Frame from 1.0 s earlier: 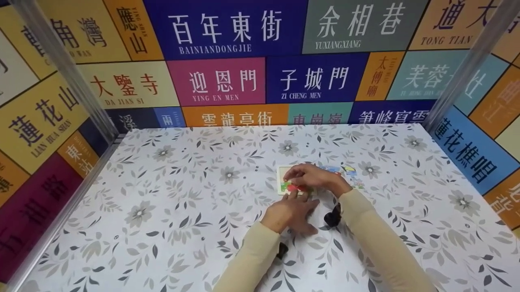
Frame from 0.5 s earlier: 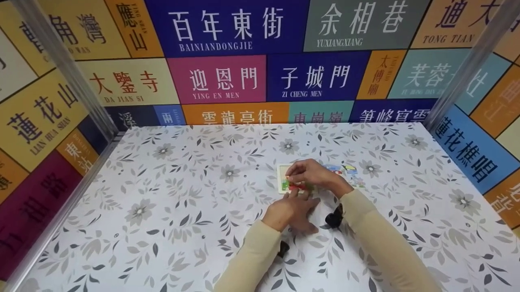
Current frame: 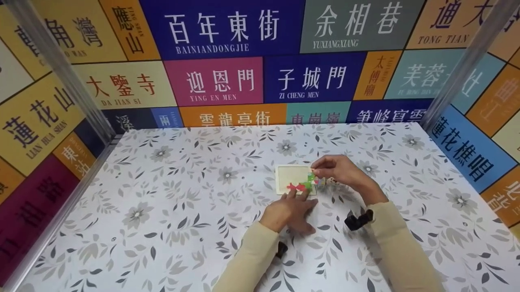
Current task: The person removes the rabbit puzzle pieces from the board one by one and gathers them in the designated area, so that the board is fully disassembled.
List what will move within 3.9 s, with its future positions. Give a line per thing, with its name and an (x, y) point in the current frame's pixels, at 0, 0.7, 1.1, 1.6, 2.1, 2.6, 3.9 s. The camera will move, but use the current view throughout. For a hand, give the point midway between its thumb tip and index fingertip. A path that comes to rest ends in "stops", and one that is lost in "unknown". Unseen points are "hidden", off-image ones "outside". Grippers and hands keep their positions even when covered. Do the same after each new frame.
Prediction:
green corner puzzle piece: (312, 177) (326, 195) stops
right hand: (317, 166) (331, 185) (331, 184) (317, 170) (304, 176) (304, 177) (305, 180)

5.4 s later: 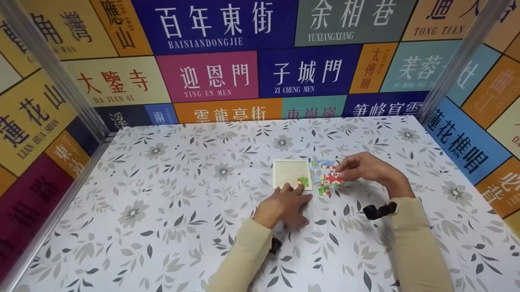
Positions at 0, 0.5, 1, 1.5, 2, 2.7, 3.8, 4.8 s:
red puzzle piece: (331, 178) (335, 192) stops
green and red corner puzzle piece: (303, 181) (303, 181) (303, 181) (303, 181) (303, 181) (303, 181) (304, 180) (353, 186)
left hand: (315, 206) (315, 205) (315, 205) (316, 205) (311, 197) (284, 187) (284, 186) (284, 190)
right hand: (342, 171) (347, 184) (342, 178) (347, 186) (331, 176) (308, 175) (309, 175) (358, 176)

